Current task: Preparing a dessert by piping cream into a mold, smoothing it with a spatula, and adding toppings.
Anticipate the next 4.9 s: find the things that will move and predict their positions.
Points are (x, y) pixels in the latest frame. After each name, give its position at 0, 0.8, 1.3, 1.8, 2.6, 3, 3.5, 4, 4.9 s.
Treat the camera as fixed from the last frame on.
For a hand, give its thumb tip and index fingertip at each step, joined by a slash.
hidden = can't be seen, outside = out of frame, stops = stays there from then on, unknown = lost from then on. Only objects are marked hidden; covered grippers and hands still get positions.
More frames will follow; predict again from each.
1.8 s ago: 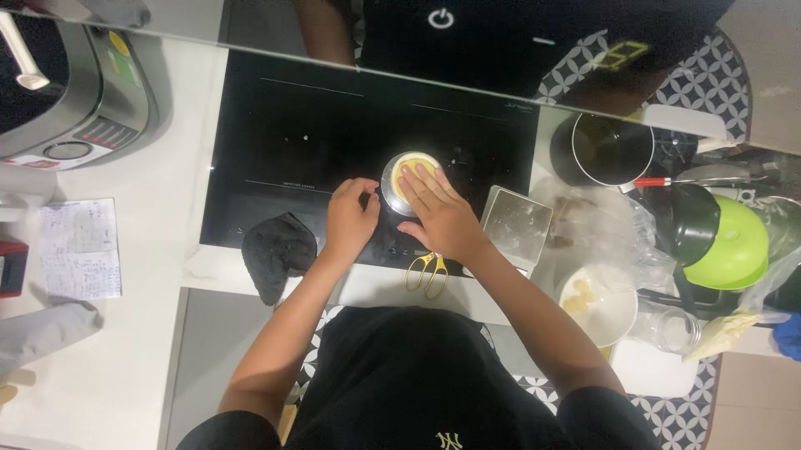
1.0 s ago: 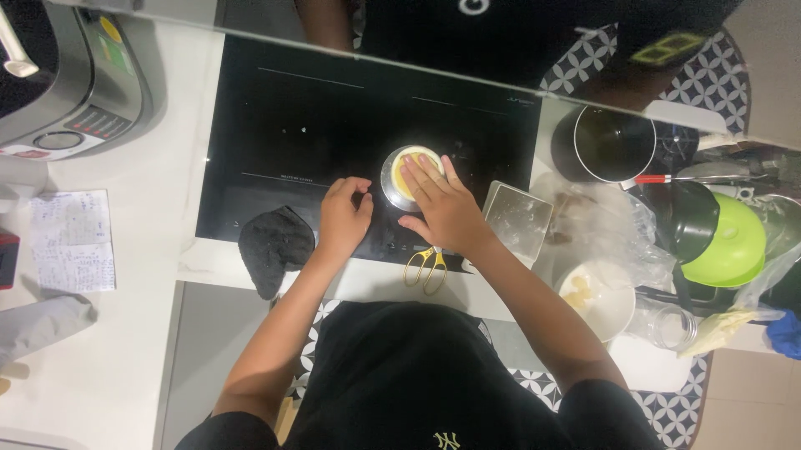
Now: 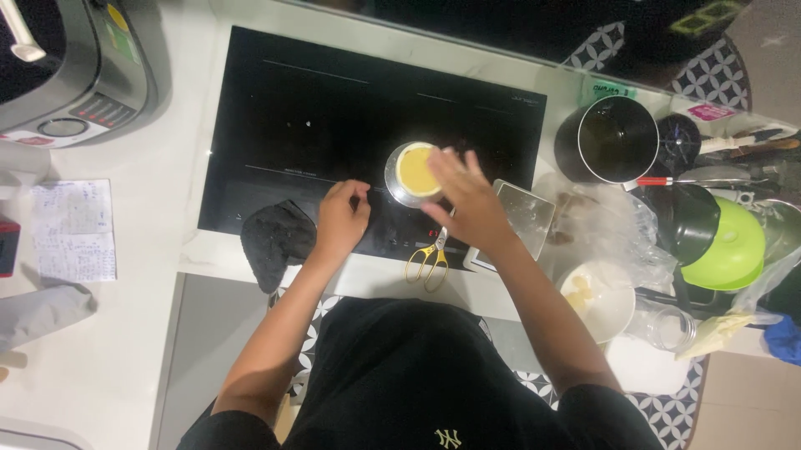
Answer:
left hand: (364, 200)/(366, 187) (292, 246)/(279, 221) (395, 144)/(411, 133) (392, 138)/(409, 143) (383, 162)/(396, 151) (380, 160)/(381, 151) (405, 212)/(399, 213) (386, 194)/(379, 174) (396, 170)/(399, 175)
right hand: (424, 213)/(428, 161) (321, 250)/(294, 237) (417, 204)/(437, 132) (424, 205)/(439, 141) (460, 165)/(462, 149) (442, 175)/(438, 155) (436, 151)/(435, 129) (418, 209)/(435, 150) (447, 176)/(441, 179)

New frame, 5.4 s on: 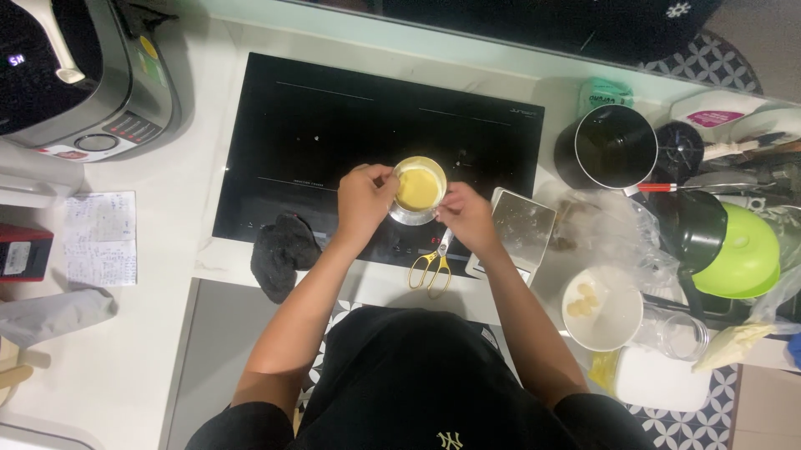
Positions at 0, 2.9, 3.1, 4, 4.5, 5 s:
small round cake on silver board: (417, 193) (411, 170) (403, 189) (405, 177) stops
metal ring mold: (419, 183) (329, 192) stops
white tape dispenser: hidden hidden (162, 285) (253, 186) (255, 180) (259, 177)
left hand: (393, 177)/(391, 172) outside (164, 304)/(127, 294) (244, 189)/(240, 197) (245, 194)/(234, 200) (252, 206)/(248, 209)
right hand: (438, 208)/(440, 190) (422, 196)/(435, 158) (414, 212)/(426, 174) (411, 208)/(435, 167) (411, 207)/(435, 168) (413, 206)/(440, 166)

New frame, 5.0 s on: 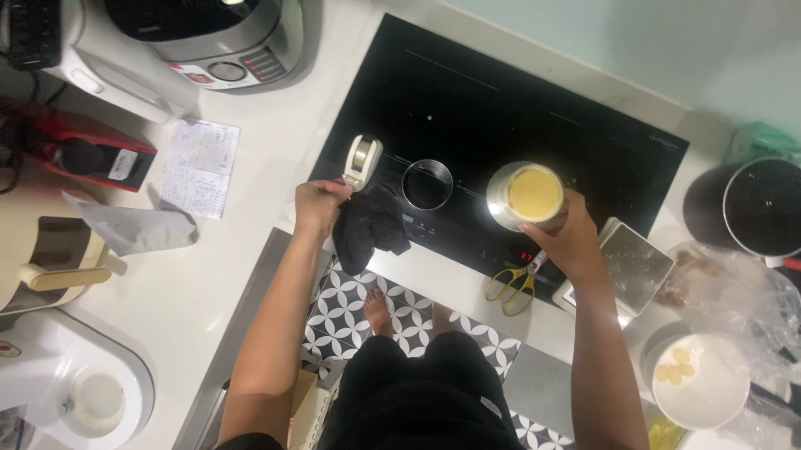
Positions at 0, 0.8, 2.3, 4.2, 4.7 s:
small round cake on silver board: (528, 195) (536, 194) (531, 196) (512, 218) (512, 218)
white tape dispenser: (362, 162) (387, 179) (387, 179) hidden hidden
left hand: (351, 190)/(346, 192) (513, 241)/(513, 233) (519, 220)/(500, 218) outside unknown
right hand: (521, 227)/(560, 191) (532, 227)/(567, 194) (524, 230)/(556, 198) (360, 282)/(367, 271) (548, 371)/(552, 364)

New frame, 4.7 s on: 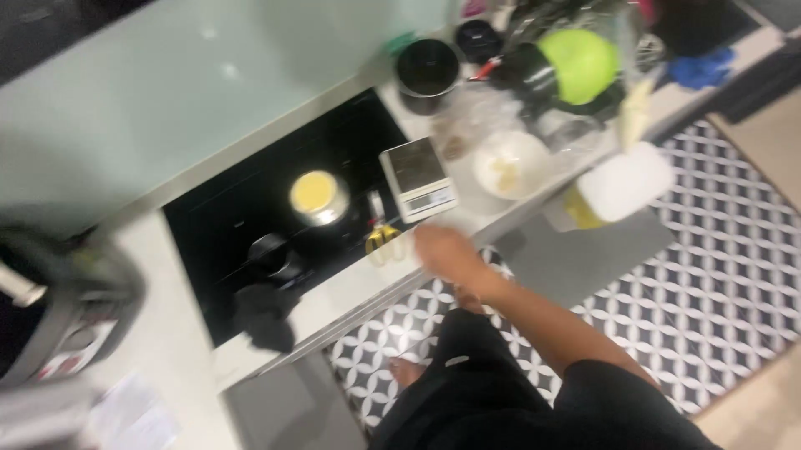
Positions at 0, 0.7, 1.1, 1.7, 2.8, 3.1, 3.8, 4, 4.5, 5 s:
small round cake on silver board: (317, 196) (317, 196) (317, 196) (317, 196) (300, 195) stops
piping bag of cream: (636, 106) (638, 97) (417, 140) (233, 144) (255, 178) (259, 187) (267, 204) stops
right hand: (425, 245)/(422, 239) (605, 129)/(637, 120) (453, 198)/(441, 151) (336, 224)/(340, 188) (325, 203)/(318, 180) (325, 190)/(308, 170) (326, 206)/(322, 184) (326, 200)/(315, 182) (318, 186)/(303, 174) (327, 212)/(322, 186)

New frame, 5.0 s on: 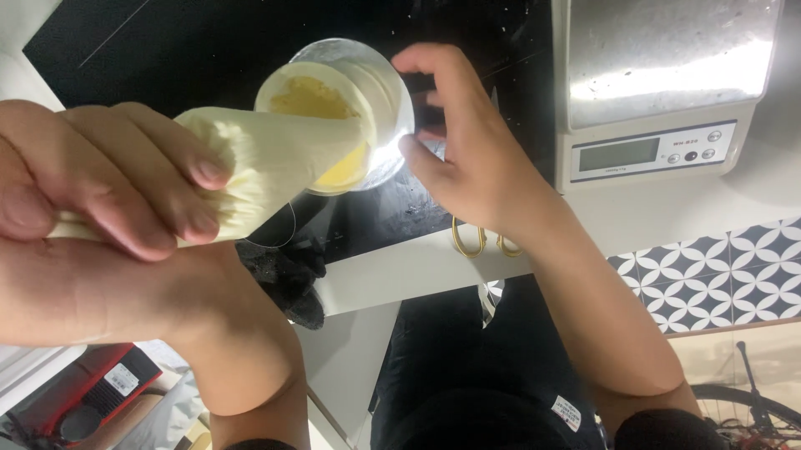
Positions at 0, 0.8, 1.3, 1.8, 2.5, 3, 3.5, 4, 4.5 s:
small round cake on silver board: (329, 115) (318, 112) (307, 112) (306, 123) (306, 139) (287, 152) (319, 150) (334, 131) (334, 131)
piping bag of cream: (219, 172) (210, 175) (206, 174) (195, 179) (203, 202) (190, 226) (121, 256) (125, 208) (94, 182)
left hand: outside/(90, 216) (36, 201)/(136, 240) (77, 185)/(134, 236) (103, 182)/(135, 235) (148, 223)/(114, 259) (174, 325)/(103, 287) (43, 335)/(52, 293) outside/(78, 254) outside
right hand: (403, 152)/(402, 70) (393, 91)/(372, 23) (392, 99)/(366, 34) (381, 71)/(356, 39) (360, 98)/(324, 55) (368, 137)/(347, 83) (377, 137)/(349, 81) (454, 168)/(449, 121) (451, 175)/(450, 124)

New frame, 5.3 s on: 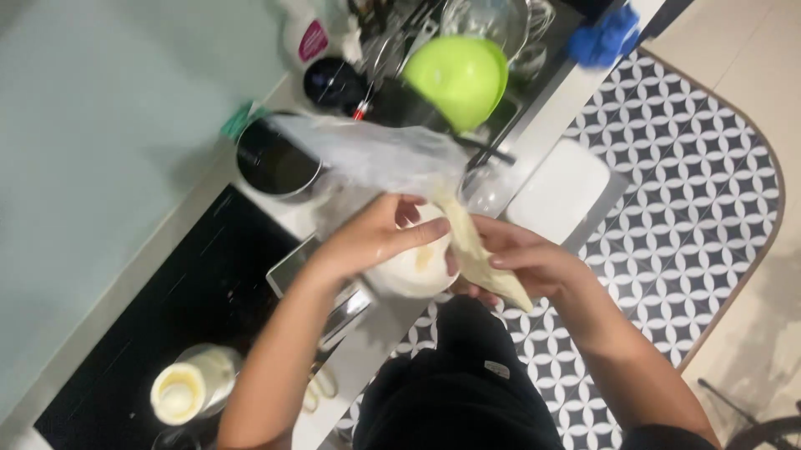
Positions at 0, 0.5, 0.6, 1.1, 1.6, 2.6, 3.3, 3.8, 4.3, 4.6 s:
small round cake on silver board: (190, 389) (190, 389) (190, 389) (190, 389) (190, 389) (170, 355) (172, 359) (186, 361) (199, 356) (198, 360)
piping bag of cream: (461, 231) (562, 103) (546, 106) (495, 118) (505, 92) hidden hidden hidden hidden hidden
metal spatula with wooden handle: hidden hidden hidden (253, 167) outside (176, 391) (188, 398) (170, 394) (167, 396) (191, 404)
left hand: (438, 227)/(422, 206) (377, 16)/outside (377, 32)/(363, 11) (301, 209)/(284, 185) outside (186, 446)/(160, 417) outside/(167, 428) outside/(151, 427) (184, 449)/(156, 431) outside/(167, 437)
right hand: (494, 261)/(442, 228) (547, 134)/(561, 107) (533, 134)/(546, 107) (499, 149)/(505, 122) (502, 123)/(530, 92) (187, 323)/(186, 318) (179, 317)/(176, 320) (200, 332)/(194, 329) (217, 329)/(216, 323) (184, 328)/(182, 330)

